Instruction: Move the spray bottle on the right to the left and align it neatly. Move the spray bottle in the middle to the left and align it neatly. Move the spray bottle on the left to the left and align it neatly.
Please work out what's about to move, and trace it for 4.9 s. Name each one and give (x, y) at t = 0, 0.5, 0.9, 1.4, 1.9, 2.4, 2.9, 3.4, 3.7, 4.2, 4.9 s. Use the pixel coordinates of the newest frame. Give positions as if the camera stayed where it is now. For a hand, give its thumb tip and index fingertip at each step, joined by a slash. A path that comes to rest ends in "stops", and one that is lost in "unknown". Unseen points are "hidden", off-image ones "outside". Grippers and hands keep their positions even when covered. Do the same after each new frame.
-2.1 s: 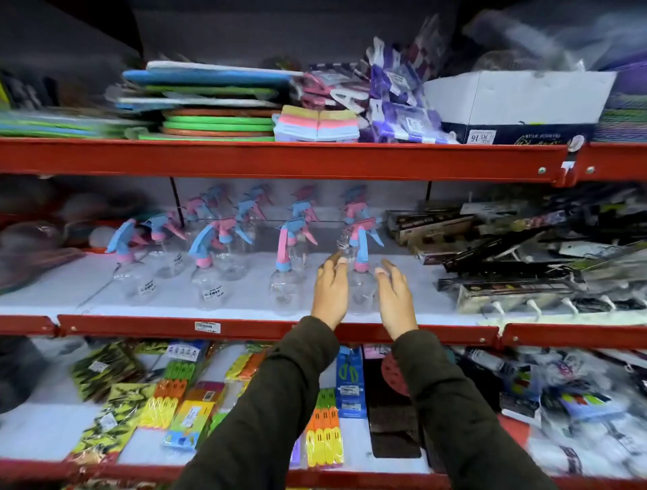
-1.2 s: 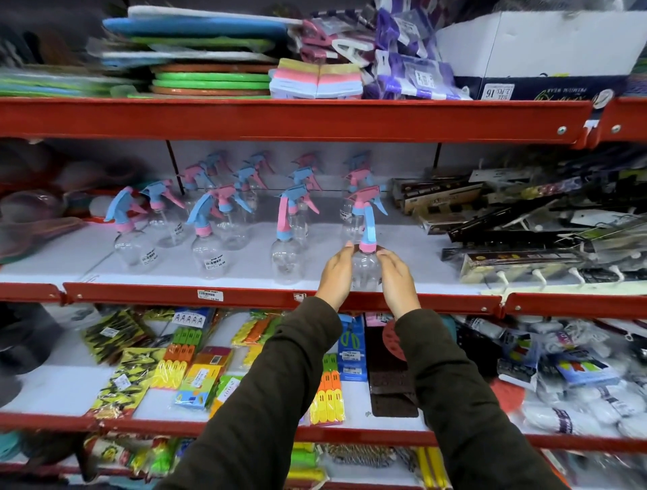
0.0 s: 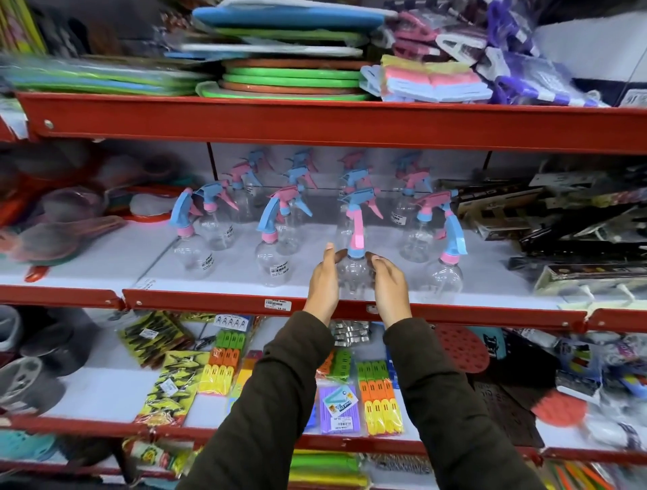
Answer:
clear spray bottle with blue head: (189, 238) (189, 238) (189, 238) (189, 238) (189, 238) (189, 238) (187, 238) (176, 250) (177, 247) (175, 251) (171, 252)
left hand: (330, 245)/(352, 251) (304, 257)/(319, 246) (246, 254)/(261, 242) (247, 241)/(267, 243) (245, 249)/(265, 252) (179, 256)/(194, 244) (153, 231)/(181, 236) (140, 244)/(166, 243) (139, 251)/(162, 247) (147, 243)/(170, 243) (140, 244)/(164, 240)
right hand: (373, 263)/(361, 257) (372, 267)/(367, 256) (307, 263)/(306, 251) (280, 250)/(273, 244) (280, 259)/(276, 250) (223, 267)/(221, 258) (194, 241)/(192, 237) (185, 254)/(177, 250) (180, 244)/(177, 241) (178, 261)/(186, 250) (178, 263)/(183, 252)

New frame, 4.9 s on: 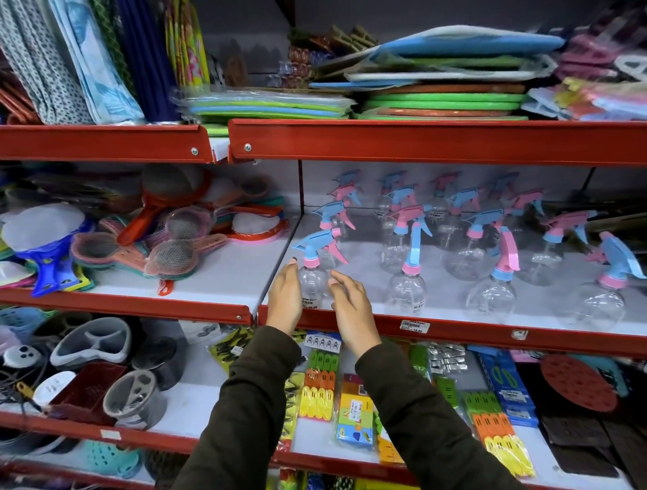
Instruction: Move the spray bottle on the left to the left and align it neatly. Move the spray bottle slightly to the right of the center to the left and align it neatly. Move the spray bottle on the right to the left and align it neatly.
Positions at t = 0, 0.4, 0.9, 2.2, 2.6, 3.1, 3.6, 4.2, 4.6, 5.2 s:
left hand: (293, 261)/(304, 257) (350, 274)/(363, 266) (395, 278)/(395, 271) (405, 276)/(389, 262) (477, 289)/(476, 277) (496, 283)/(490, 276) (491, 274)/(490, 277) (494, 274)/(490, 273) (502, 284)/(492, 270) (616, 300)/(587, 290)
right hand: (332, 280)/(328, 270) (411, 293)/(402, 281) (427, 282)/(415, 273) (449, 300)/(446, 278) (530, 304)/(526, 284) (530, 291)/(511, 281) (533, 289)/(515, 277) (533, 302)/(516, 286) (559, 307)/(540, 290) (638, 300)/(617, 284)

